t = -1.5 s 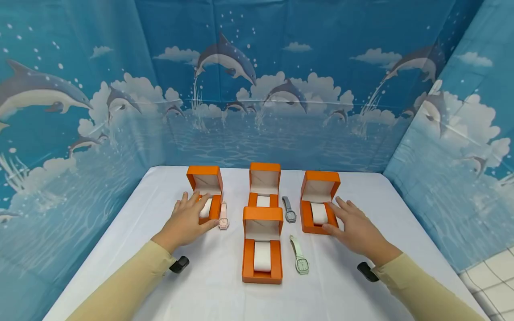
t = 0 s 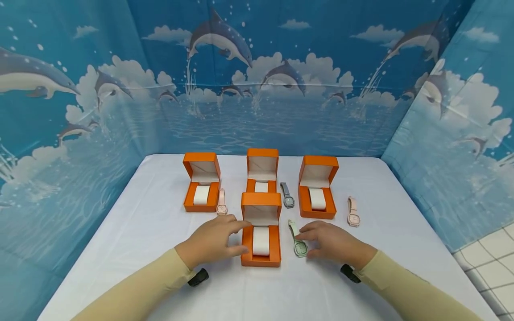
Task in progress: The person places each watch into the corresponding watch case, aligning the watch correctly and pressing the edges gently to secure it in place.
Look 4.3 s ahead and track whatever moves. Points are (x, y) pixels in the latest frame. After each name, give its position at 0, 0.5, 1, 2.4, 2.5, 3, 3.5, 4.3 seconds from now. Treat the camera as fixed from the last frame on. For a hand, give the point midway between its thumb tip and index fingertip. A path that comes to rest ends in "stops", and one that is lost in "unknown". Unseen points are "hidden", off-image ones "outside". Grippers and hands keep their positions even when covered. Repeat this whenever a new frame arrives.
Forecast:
mint green watch: (300, 249) (300, 249) (297, 250) (298, 246) (298, 246) (296, 244) (298, 236) (300, 220)
white watch cushion: (261, 241) (261, 241) (261, 241) (260, 237) (260, 237) (261, 235) (260, 231) (262, 212)
left hand: (257, 238) (264, 240) (266, 241) (266, 238) (266, 238) (267, 234) (267, 232) (268, 213)
right hand: (308, 250) (308, 250) (304, 251) (305, 249) (305, 248) (304, 245) (304, 238) (305, 222)

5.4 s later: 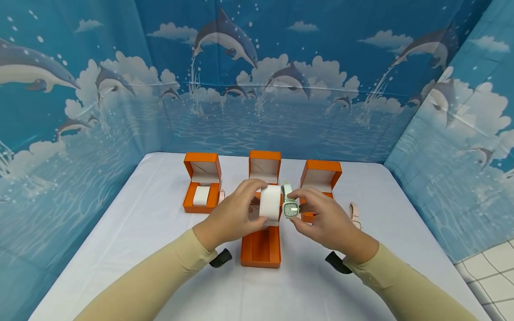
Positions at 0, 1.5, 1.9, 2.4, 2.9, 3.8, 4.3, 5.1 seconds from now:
mint green watch: (291, 210) (285, 203) (286, 201) (280, 203) stops
right hand: (297, 210) (292, 201) stops

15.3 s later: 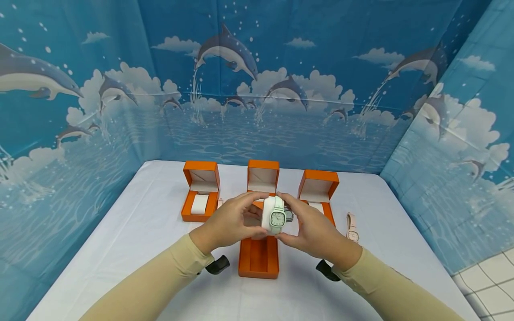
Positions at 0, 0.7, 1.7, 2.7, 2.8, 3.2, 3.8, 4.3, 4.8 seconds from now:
mint green watch: (277, 218) (275, 215) (273, 215) (272, 216) (272, 217) (272, 217) (272, 217) (271, 218) (268, 225)
right hand: (282, 215) (278, 213) (277, 212) (276, 213) (276, 213) (276, 213) (275, 211) (275, 211) (274, 223)

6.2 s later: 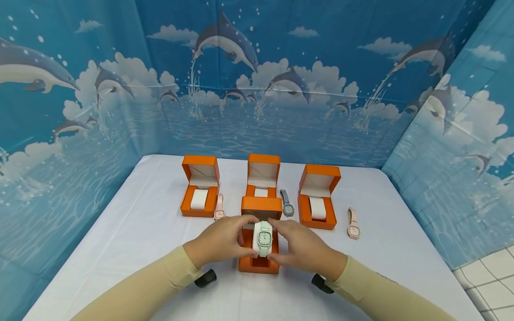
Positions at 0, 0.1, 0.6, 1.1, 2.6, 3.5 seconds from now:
right hand: (275, 238) (275, 240) (273, 244) (273, 247) stops

